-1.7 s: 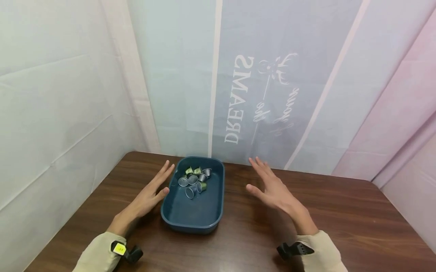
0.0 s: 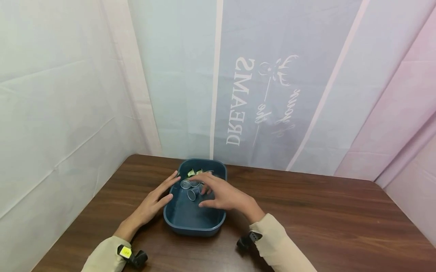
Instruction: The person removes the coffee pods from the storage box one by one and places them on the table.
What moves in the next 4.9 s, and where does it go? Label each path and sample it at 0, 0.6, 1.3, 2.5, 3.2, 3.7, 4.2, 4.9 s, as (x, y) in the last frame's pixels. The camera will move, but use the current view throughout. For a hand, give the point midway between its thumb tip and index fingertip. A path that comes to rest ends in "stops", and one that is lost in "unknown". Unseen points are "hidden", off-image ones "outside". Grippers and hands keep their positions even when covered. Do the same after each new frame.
dark gray coffee pod with foil lid: (193, 194) (193, 194) (193, 196) (193, 199) (193, 195) (212, 182) (234, 178) (245, 181)
right hand: (196, 194) (195, 194) (193, 200) (194, 204) (195, 200) (214, 187) (237, 183) (248, 186)

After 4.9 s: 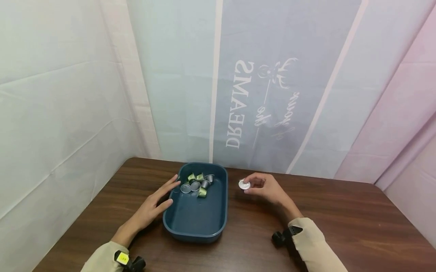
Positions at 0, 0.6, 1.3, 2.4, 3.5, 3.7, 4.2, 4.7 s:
right hand: (248, 189) (250, 192) (248, 193) (247, 192) (249, 183) (243, 182) (226, 180) (212, 187)

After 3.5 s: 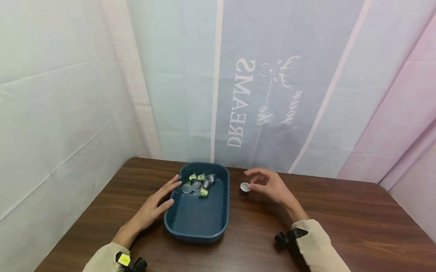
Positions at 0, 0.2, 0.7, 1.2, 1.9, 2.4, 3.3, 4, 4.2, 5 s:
green coffee pod with foil lid: (204, 193) (204, 193) (204, 193) (204, 193) (204, 193) (202, 193) (198, 200) (197, 201) (195, 197) (214, 178)
right hand: (250, 183) (245, 182) (227, 180) (213, 187) (203, 191) (201, 191) (198, 202) (197, 203) (196, 200) (219, 182)

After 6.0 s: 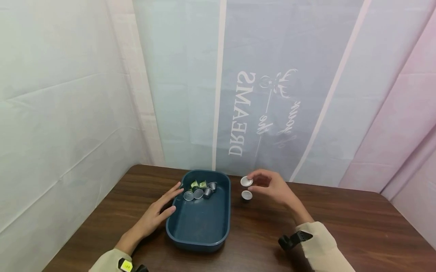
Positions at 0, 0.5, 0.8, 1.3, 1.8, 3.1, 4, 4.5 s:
green coffee pod with foil lid: (247, 181) (256, 186) (259, 188) (261, 193) (260, 197) stops
right hand: (252, 186) (262, 190) (264, 192) (267, 197) (265, 202) (264, 203) (264, 200) (270, 193)

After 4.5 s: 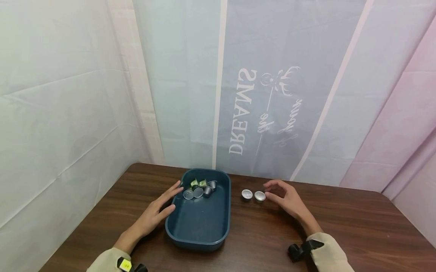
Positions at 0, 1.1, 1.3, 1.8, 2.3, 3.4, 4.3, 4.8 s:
green coffee pod with foil lid: (188, 194) (188, 194) (188, 194) (188, 194) (188, 194) (188, 194) (188, 201) (188, 204)
right hand: (270, 192) (246, 185) (240, 184) (220, 186) (206, 189) (192, 197) (193, 200) (192, 205)

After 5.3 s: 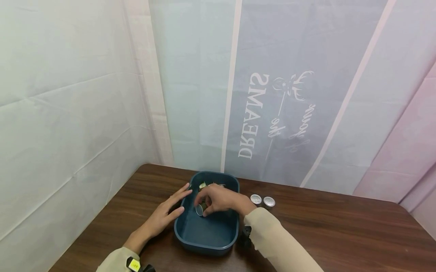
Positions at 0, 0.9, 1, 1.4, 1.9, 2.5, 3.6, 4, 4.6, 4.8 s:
green coffee pod with foil lid: (200, 210) (200, 213) (200, 213) (202, 206) (212, 203) (235, 194) (270, 193) (281, 194) (283, 201) (283, 203)
right hand: (200, 213) (201, 219) (201, 218) (204, 211) (213, 207) (237, 198) (272, 198) (283, 199) (287, 204) (286, 206)

